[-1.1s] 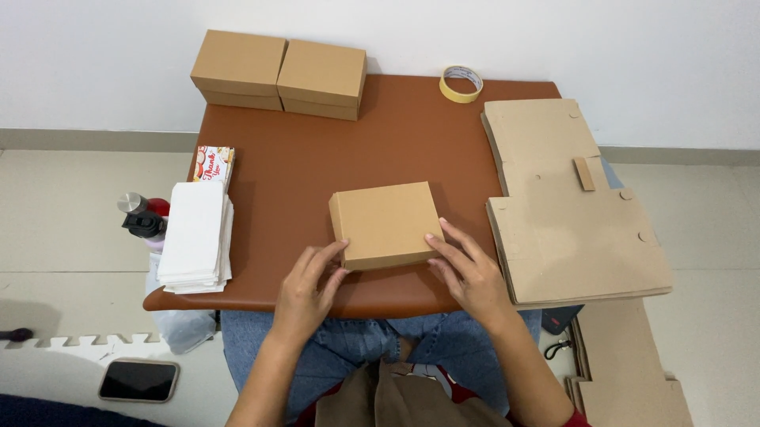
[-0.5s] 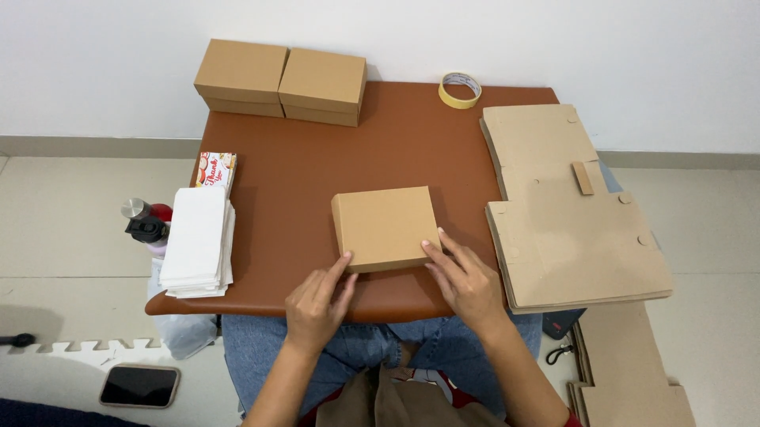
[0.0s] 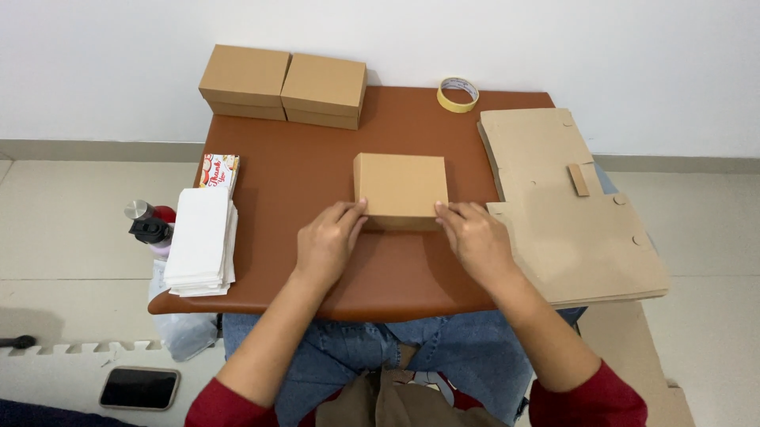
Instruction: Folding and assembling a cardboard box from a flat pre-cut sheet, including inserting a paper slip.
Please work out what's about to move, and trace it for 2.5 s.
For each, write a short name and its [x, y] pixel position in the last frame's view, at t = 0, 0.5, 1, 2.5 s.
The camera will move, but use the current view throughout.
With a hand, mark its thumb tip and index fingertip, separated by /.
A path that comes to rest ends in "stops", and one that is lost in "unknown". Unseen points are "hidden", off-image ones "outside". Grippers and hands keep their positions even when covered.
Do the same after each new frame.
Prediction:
closed brown cardboard box: [401, 190] [402, 117] [400, 90] [402, 86]
left hand: [365, 217]/[364, 207] [364, 137]/[365, 120] [368, 116]/[368, 101] [405, 240]/[399, 202]
right hand: [445, 220]/[439, 214] [436, 140]/[430, 138] [434, 111]/[430, 105] [421, 255]/[425, 219]

